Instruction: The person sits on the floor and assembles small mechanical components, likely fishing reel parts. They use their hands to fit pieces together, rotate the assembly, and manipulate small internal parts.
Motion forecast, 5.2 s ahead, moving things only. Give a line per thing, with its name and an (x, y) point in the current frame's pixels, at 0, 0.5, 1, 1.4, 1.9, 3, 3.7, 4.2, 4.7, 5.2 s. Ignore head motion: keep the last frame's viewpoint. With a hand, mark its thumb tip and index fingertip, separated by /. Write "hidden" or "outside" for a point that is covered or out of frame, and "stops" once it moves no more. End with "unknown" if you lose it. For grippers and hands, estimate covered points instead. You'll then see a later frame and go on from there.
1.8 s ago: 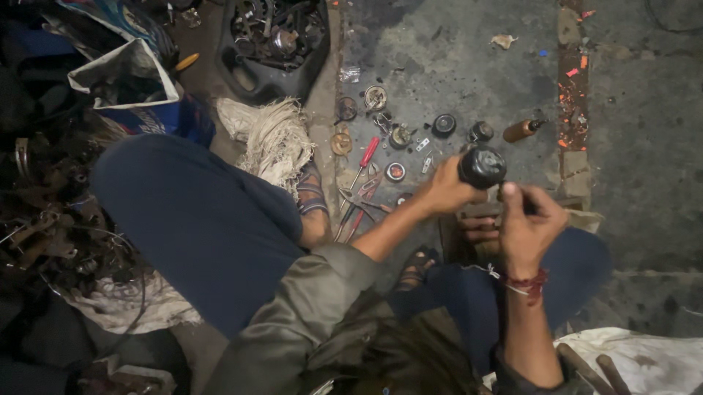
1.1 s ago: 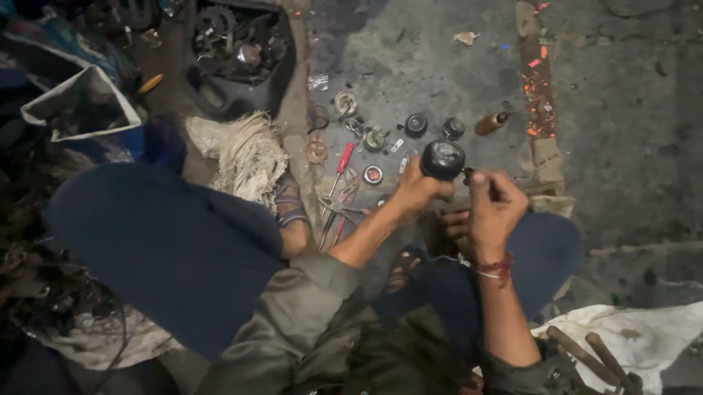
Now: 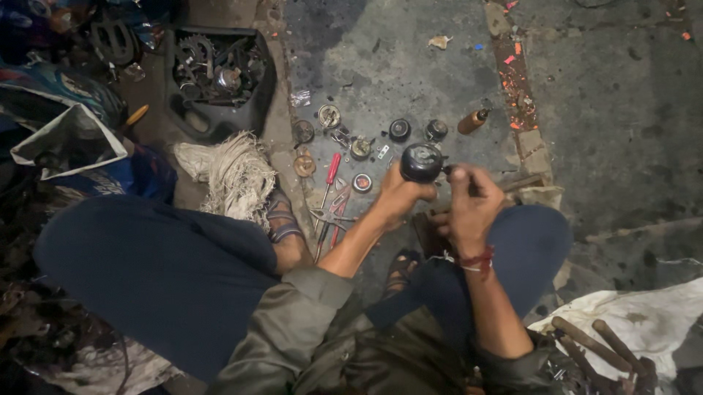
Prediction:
left hand: (432, 192)/(434, 175) (433, 193)/(434, 176) (432, 187)/(428, 168) (432, 193)/(434, 171) (432, 190)/(432, 171) (432, 193)/(433, 168) (429, 198)/(434, 173) (429, 198)/(435, 173) (426, 198)/(429, 174) (426, 178)/(420, 161)
right hand: (459, 168)/(451, 169) (460, 174)/(453, 173) (450, 196)/(479, 157) (453, 174)/(450, 164) (458, 170)/(454, 161) (457, 173)/(451, 163) (461, 164)/(456, 159) (462, 162)/(452, 158) (455, 165)/(446, 164) (427, 189)/(440, 147)

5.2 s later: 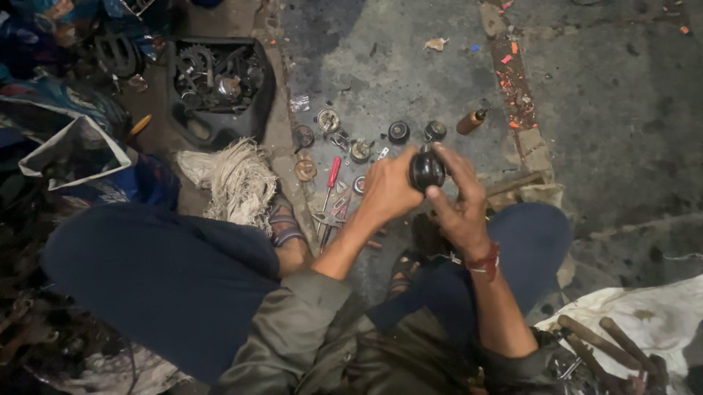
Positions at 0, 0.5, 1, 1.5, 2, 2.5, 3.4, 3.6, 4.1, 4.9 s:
black bicycle bell dome: (428, 170) (435, 177) (434, 187) (420, 164) (412, 164) (414, 165) (423, 168) (421, 172) (412, 183) (427, 186)
bicycle bell base with lever and gears: (415, 171) (424, 179) (424, 188) hidden hidden hidden (413, 167) (408, 170) (403, 182) (419, 181)
left hand: (426, 178)/(420, 160) (418, 180)/(418, 166) (424, 185)/(419, 175) (429, 194)/(430, 172) (420, 191)/(421, 179) (429, 193)/(426, 172) (424, 194)/(431, 141) (416, 192)/(411, 156) (406, 162)/(405, 170) (428, 162)/(418, 162)
right hand: (427, 188)/(439, 146) (457, 168)/(451, 158) (437, 176)/(437, 180) (451, 167)/(441, 167) (439, 172)/(441, 183) (442, 170)/(445, 181) (441, 187)/(430, 164) (421, 202)/(429, 170) (415, 190)/(440, 151) (444, 188)/(442, 156)

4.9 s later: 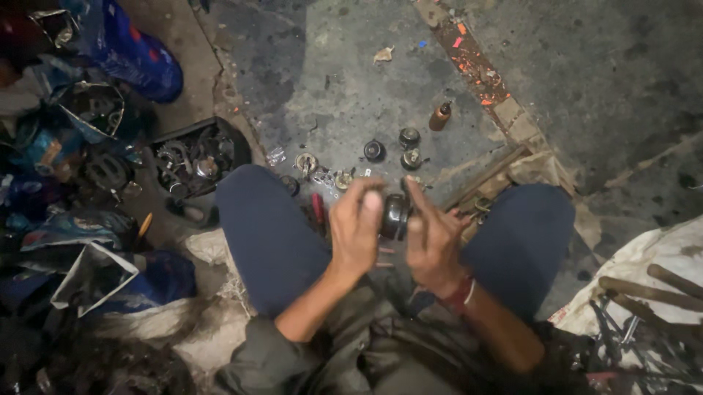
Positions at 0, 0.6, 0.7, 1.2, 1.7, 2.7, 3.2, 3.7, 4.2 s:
black bicycle bell dome: (397, 216) (394, 221) (394, 224) (385, 232) (387, 236) (396, 218) (387, 243) (386, 266) (396, 253)
left hand: (383, 200)/(384, 193) (379, 206)/(389, 200) (378, 207)/(386, 201) (376, 208)/(374, 227) (366, 213)/(387, 217) (409, 231)/(389, 193) (390, 249)/(379, 221) (389, 265)/(379, 256) (388, 228)/(376, 214)
right hand: (413, 214)/(407, 179) (401, 232)/(402, 191) (401, 232)/(398, 192) (386, 244)/(387, 209) (391, 249)/(404, 203) (419, 199)/(387, 198) (407, 240)/(390, 219) (403, 259)/(379, 248) (411, 247)/(397, 218)

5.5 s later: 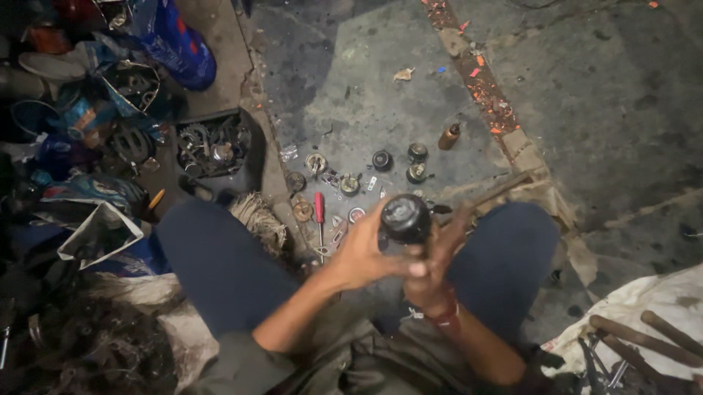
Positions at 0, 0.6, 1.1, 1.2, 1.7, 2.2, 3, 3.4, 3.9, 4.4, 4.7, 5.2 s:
black bicycle bell dome: (405, 217) (378, 208) (382, 212) (385, 213) (379, 209) (379, 216) (393, 217) (393, 222) (386, 218) (380, 214) (376, 212) (362, 245)
bicycle bell base with lever and gears: (402, 228) (374, 217) (367, 220) (370, 221) (365, 214) (366, 218) (366, 218) (352, 229) (361, 233) (348, 199) (344, 203) (341, 219)
left hand: (420, 265)/(411, 203) (397, 239)/(381, 194) (389, 245)/(379, 182) (393, 242)/(377, 180) (376, 235)/(355, 166) (365, 238)/(361, 172) (360, 232)/(358, 171) (345, 244)/(345, 195) (361, 251)/(369, 217) (347, 214)/(358, 194) (338, 218)/(348, 194) (331, 215)/(326, 182)
right hand: (416, 259)/(452, 214) (410, 232)/(413, 207) (413, 217)/(411, 215) (413, 215)/(412, 213) (401, 220)/(409, 192) (386, 230)/(400, 191) (380, 231)/(384, 194) (392, 231)/(387, 213) (375, 235)/(361, 241) (360, 215)/(352, 215) (354, 225)/(357, 215) (351, 211)/(353, 221)

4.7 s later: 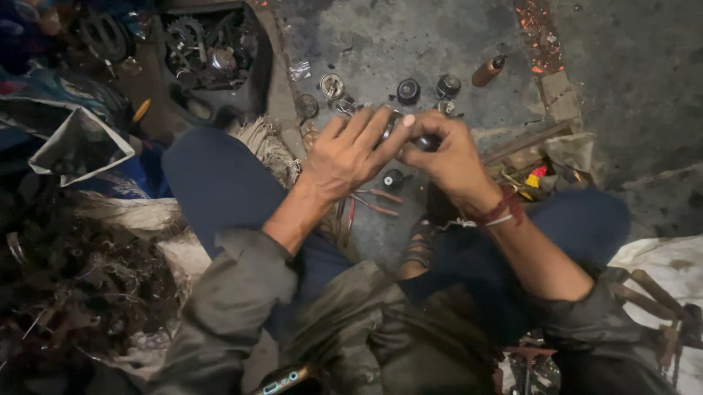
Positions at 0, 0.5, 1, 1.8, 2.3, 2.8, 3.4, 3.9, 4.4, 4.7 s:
black bicycle bell dome: (426, 140) (401, 177) (406, 179) (403, 185) (406, 184) (405, 185) hidden hidden hidden hidden
bicycle bell base with lever and gears: (392, 126) (382, 145) (389, 152) (387, 157) (389, 156) (387, 155) (388, 205) (392, 214) stops
left hand: (382, 144)/(405, 115) (370, 140)/(377, 97) (380, 148)/(389, 104) (375, 157)/(390, 108) (368, 160)/(387, 109) (368, 161)/(388, 108) (384, 230)/(395, 167) (382, 238)/(397, 182) (389, 230)/(400, 173) (392, 221)/(400, 169)
right hand: (398, 154)/(402, 142) (393, 136)/(392, 149) (404, 143)/(406, 153) (397, 157)/(395, 152) (402, 151)/(395, 153) (398, 151)/(398, 160) (403, 212)/(395, 202) (401, 215)/(397, 202) (404, 206)/(411, 206) (409, 209)/(406, 201)

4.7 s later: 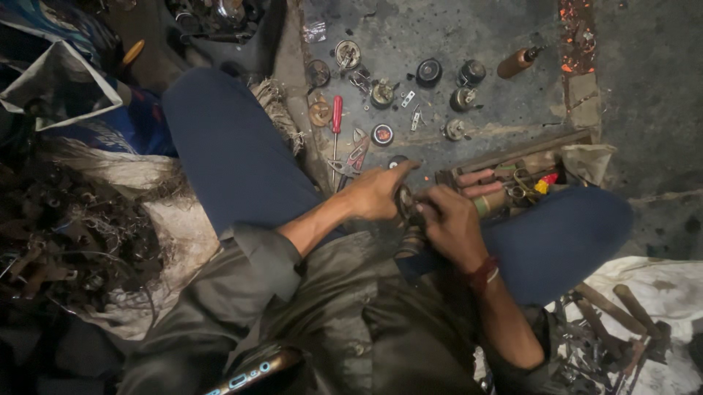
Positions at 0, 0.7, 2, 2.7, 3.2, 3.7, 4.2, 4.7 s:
bicycle bell base with lever and gears: (405, 203) (412, 191) (413, 189) (411, 187) (411, 183) (414, 186) (411, 184) (409, 188)
left hand: (402, 215)/(417, 160) (391, 203)/(425, 143) (399, 201)/(426, 144) (397, 200)/(428, 141) (399, 196)/(420, 131) (397, 198)/(424, 131) (393, 197)/(420, 130) (391, 197)/(423, 132)
right hand: (423, 205)/(421, 196) (435, 185)/(439, 193) (420, 194)/(423, 185) (423, 194)/(427, 180) (430, 194)/(434, 177) (433, 188)/(435, 184) (439, 196)/(432, 183) (425, 193)/(430, 187)

